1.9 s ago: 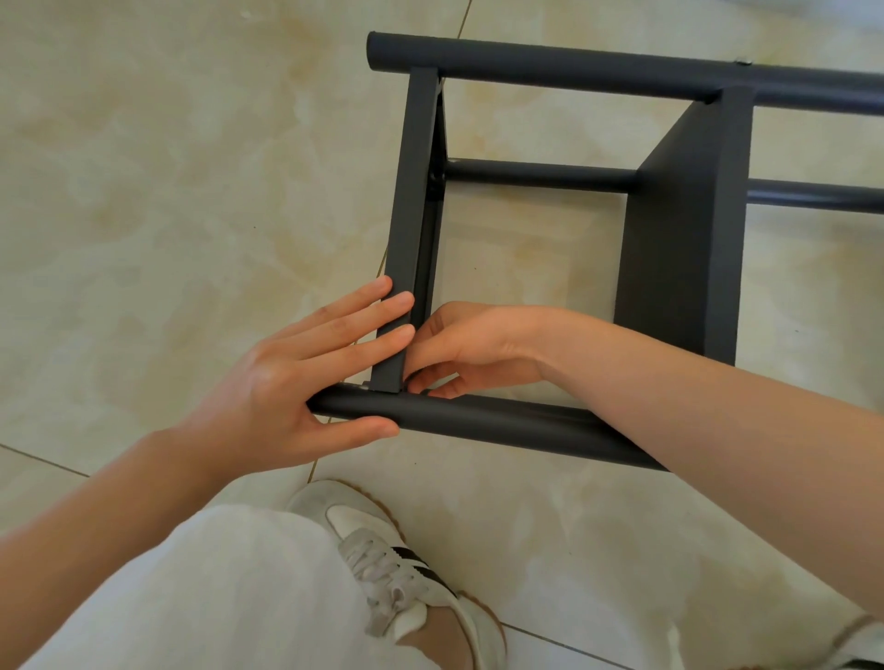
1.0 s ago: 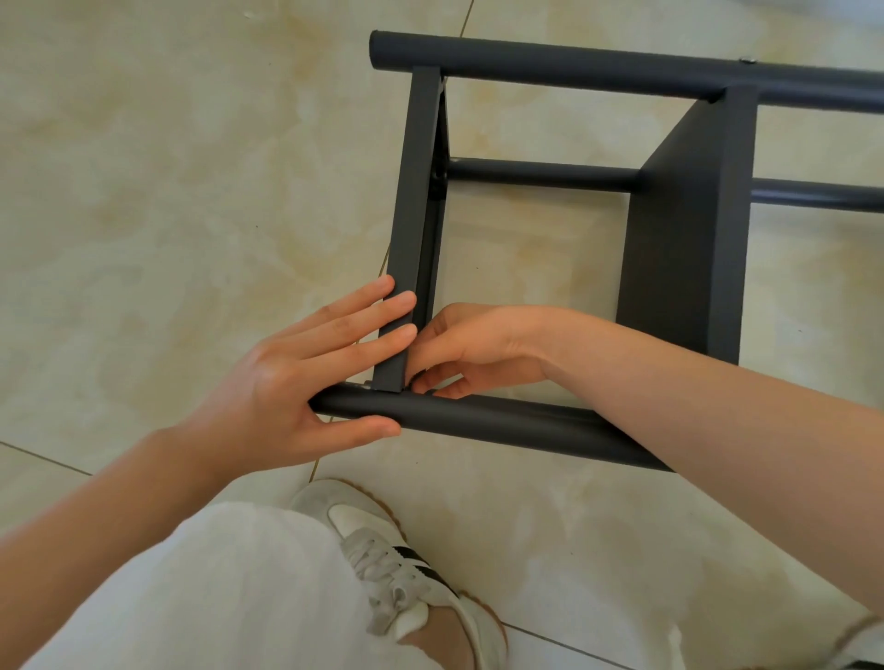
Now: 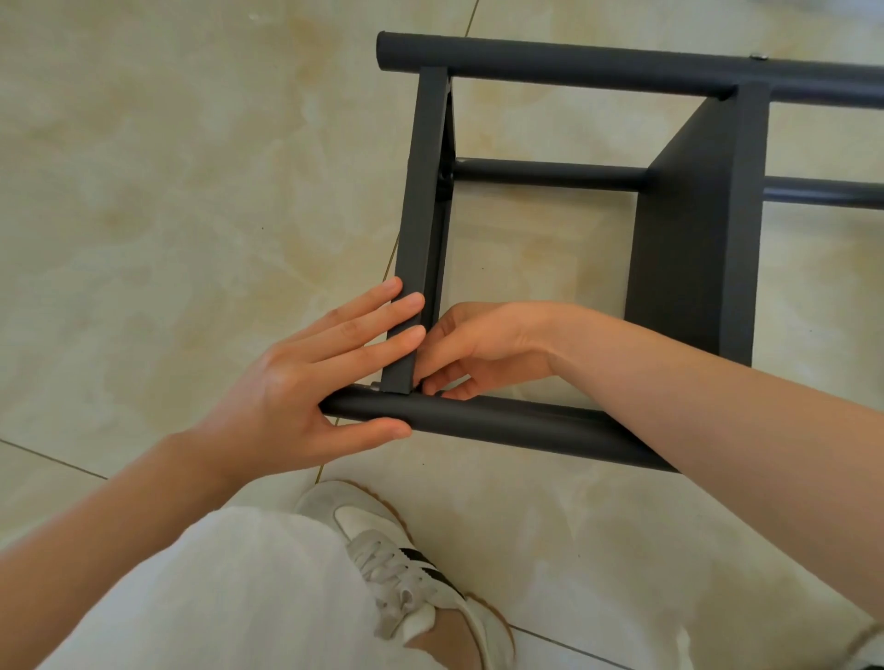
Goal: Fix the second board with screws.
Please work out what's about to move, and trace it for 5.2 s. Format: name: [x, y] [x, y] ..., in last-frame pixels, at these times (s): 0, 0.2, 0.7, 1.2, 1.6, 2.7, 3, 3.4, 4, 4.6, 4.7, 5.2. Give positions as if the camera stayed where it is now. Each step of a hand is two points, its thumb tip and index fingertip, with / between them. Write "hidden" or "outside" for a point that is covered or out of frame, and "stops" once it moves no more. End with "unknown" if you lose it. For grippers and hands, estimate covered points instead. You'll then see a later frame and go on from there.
black three-tier shelf rack: [695, 247] [695, 248] [696, 248] [696, 248] [695, 248] [695, 247] [696, 248] [696, 247] [688, 271] [723, 268] [727, 268] outside
left hand: [413, 410]/[412, 322] [413, 410]/[411, 320] [412, 409]/[410, 319] [413, 409]/[411, 319] [414, 410]/[411, 320] [412, 409]/[410, 320] [413, 410]/[411, 320] [413, 408]/[413, 318] [387, 367]/[374, 326] [400, 358]/[397, 299] [399, 358]/[398, 296] [357, 136]/[376, 55]
right hand: [408, 380]/[400, 391] [401, 380]/[395, 394] [408, 381]/[400, 394] [406, 381]/[400, 398] [404, 375]/[411, 397] [407, 381]/[393, 395] [407, 384]/[396, 394] [407, 376]/[395, 390] [453, 421]/[428, 399] [469, 397]/[435, 383] [470, 394]/[438, 383] [501, 298]/[429, 233]

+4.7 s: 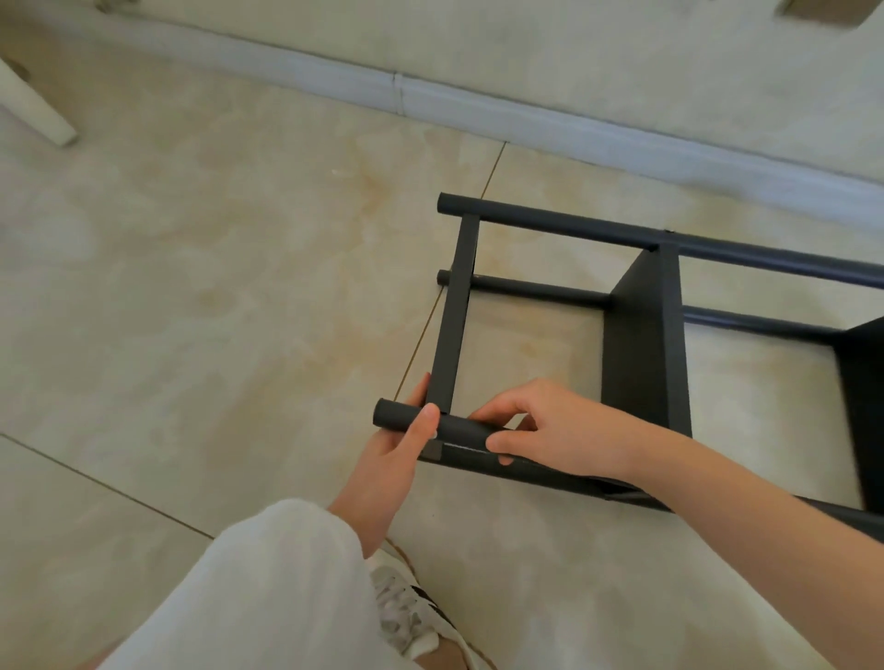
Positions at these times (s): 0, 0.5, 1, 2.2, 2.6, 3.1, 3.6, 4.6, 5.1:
black three-tier shelf rack: [645, 359] [716, 327] outside hidden hidden hidden hidden hidden hidden
left hand: [438, 403]/[433, 366] [451, 286]/[450, 242] outside unknown
right hand: [481, 437]/[458, 430] [507, 363]/[468, 326] [663, 199]/[607, 92] unknown

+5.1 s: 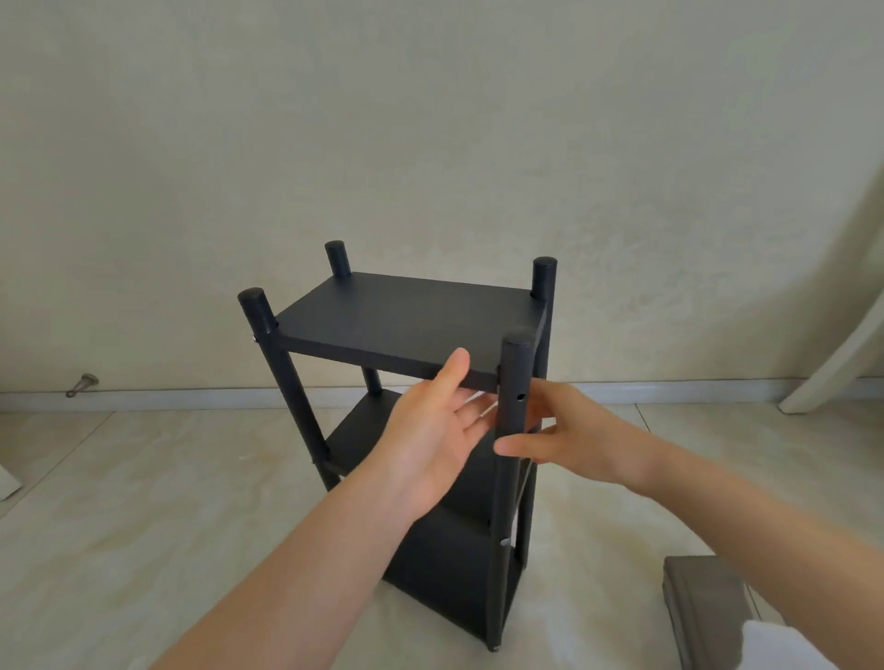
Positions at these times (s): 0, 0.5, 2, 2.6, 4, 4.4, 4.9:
black three-tier shelf rack: [435, 463] [437, 470] [453, 456] [453, 455] [456, 462] [458, 462] [465, 458]
left hand: [470, 354]/[477, 366] [426, 359]/[450, 364] [385, 339]/[396, 343] [331, 343]/[372, 354] [427, 368]/[456, 372] [435, 372]/[456, 372] [438, 380]/[452, 375]
right hand: [489, 440]/[498, 417] [447, 451]/[478, 443] [504, 400]/[528, 379] [491, 401]/[516, 379] [455, 405]/[488, 375] [472, 392]/[460, 363] [517, 377]/[506, 357]

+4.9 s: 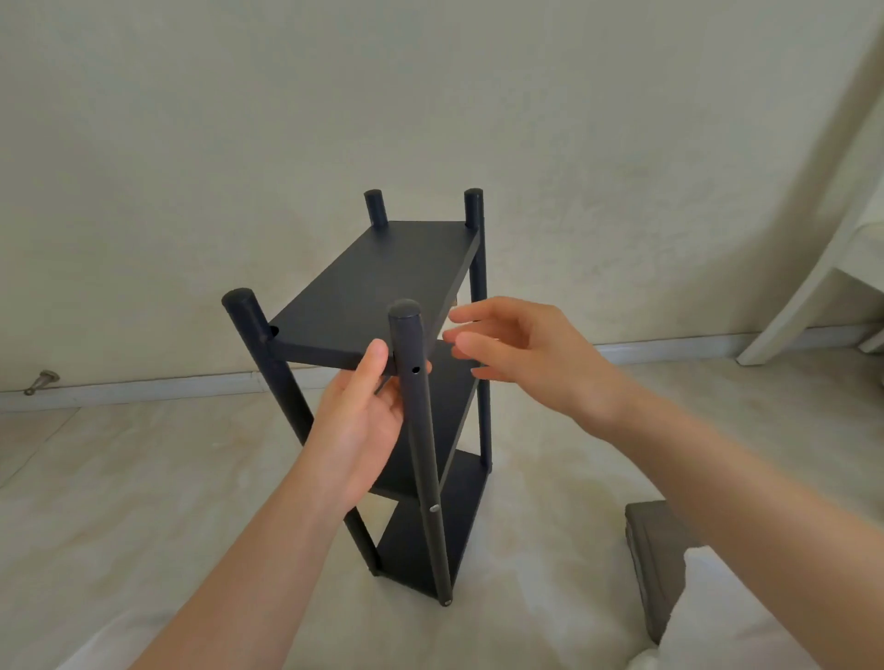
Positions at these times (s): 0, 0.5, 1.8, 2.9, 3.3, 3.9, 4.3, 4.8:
black three-tier shelf rack: [412, 421] [437, 415] [467, 424] [467, 426] [472, 415] [471, 415] [467, 416] [424, 434]
translucent gray plastic container: [666, 564] [666, 564] [660, 563] [550, 581] stops
left hand: [379, 346]/[399, 342] [413, 359]/[424, 345] [459, 362]/[462, 342] [461, 368]/[466, 344] [472, 369]/[470, 349] [472, 364]/[463, 353] [475, 370]/[467, 351] [468, 368]/[472, 342]
right hand: [454, 339]/[446, 320] [579, 468]/[575, 472] [610, 547]/[617, 545] [530, 570]/[533, 577] [534, 583]/[530, 566] [534, 579]/[533, 562] [536, 600]/[528, 586] [513, 543]/[512, 544]

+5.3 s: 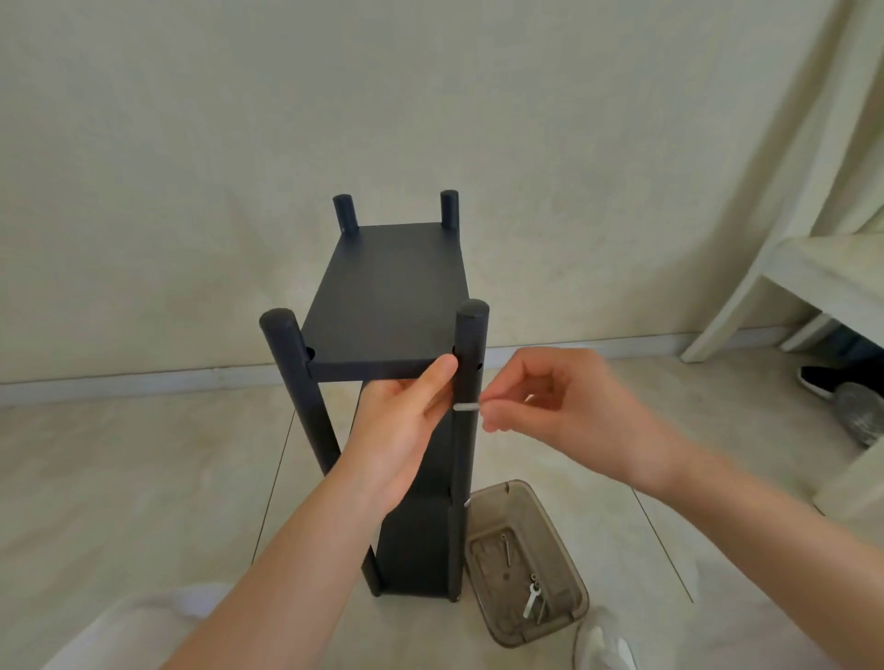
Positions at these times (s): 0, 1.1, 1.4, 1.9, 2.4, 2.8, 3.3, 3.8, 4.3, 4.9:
black three-tier shelf rack: [407, 421] [413, 423] [413, 423] [415, 424] [414, 425] [413, 423] [412, 424] [410, 423] [397, 415] [387, 423]
silver screw: [467, 406] [505, 372] [501, 371] [492, 367] [489, 366] [491, 365] [490, 365] [484, 363] [459, 364] [429, 366]
left hand: [451, 359]/[459, 356] [454, 349]/[465, 348] [462, 363]/[460, 346] [463, 364]/[465, 347] [461, 363]/[463, 348] [464, 363]/[463, 348] [464, 362]/[466, 351] [457, 357]/[455, 345] [449, 338]/[420, 320] [428, 371]/[407, 340]
right hand: [477, 413]/[482, 412] [512, 385]/[518, 379] [500, 382]/[508, 376] [490, 370]/[495, 365] [483, 366]/[493, 366] [483, 369]/[494, 365] [492, 365]/[496, 372] [480, 358]/[484, 319] [433, 357]/[447, 301] [435, 366]/[431, 361]

